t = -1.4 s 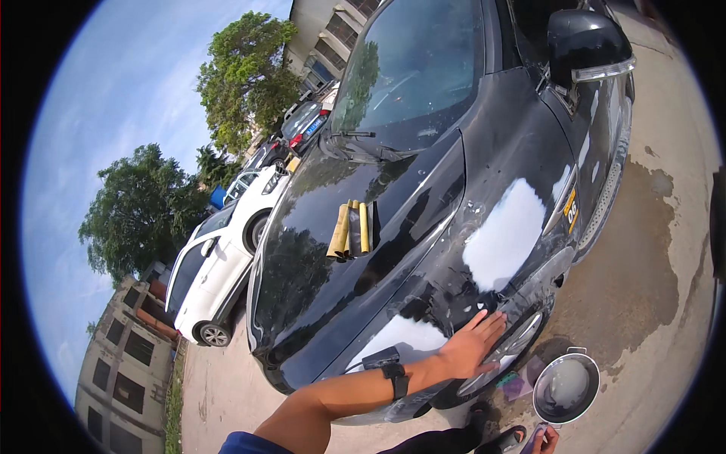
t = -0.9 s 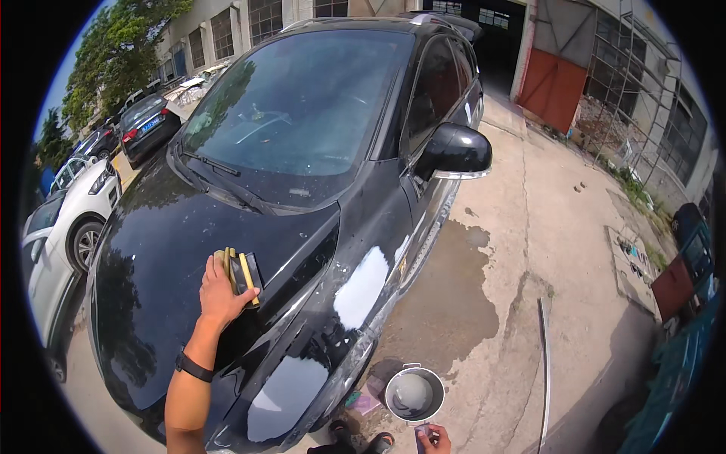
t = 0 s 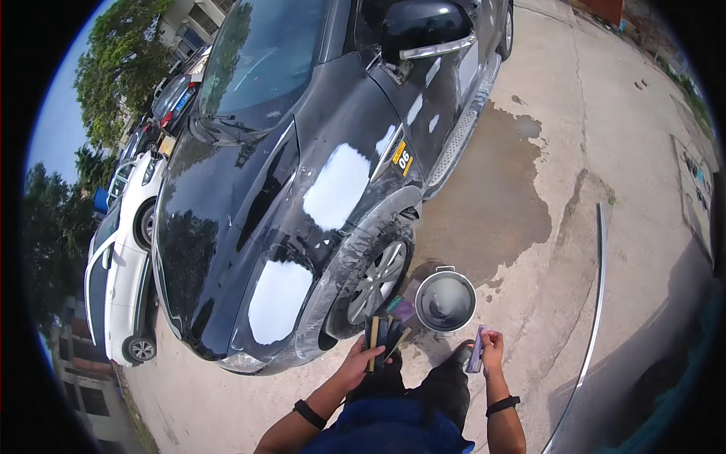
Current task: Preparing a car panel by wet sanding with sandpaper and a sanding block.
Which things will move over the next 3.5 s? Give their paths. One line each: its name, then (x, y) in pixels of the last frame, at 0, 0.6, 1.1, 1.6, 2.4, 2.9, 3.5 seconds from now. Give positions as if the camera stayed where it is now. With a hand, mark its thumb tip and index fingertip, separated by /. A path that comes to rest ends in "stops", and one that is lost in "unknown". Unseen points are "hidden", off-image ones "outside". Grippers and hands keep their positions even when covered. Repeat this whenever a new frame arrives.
bundle of yellow and black sandpaper with sanding block: (383, 339) (409, 335) (448, 326) (451, 298) (444, 298) (434, 285) (448, 293)
purple sandpaper sheet: (476, 350) (460, 319) (426, 278) (426, 278) hidden hidden hidden
left hand: (379, 348)/(378, 336) (410, 340)/(407, 332) (430, 318)/(437, 319) (444, 307)/(446, 293) (448, 308)/(451, 290) (441, 304)/(428, 277) (442, 311)/(449, 299)
right hand: (480, 331)/(484, 334) (463, 314)/(472, 311) (457, 325)/(463, 318) (456, 303)/(460, 294) (453, 303)/(474, 292) (443, 306)/(450, 294) (447, 313)/(461, 296)

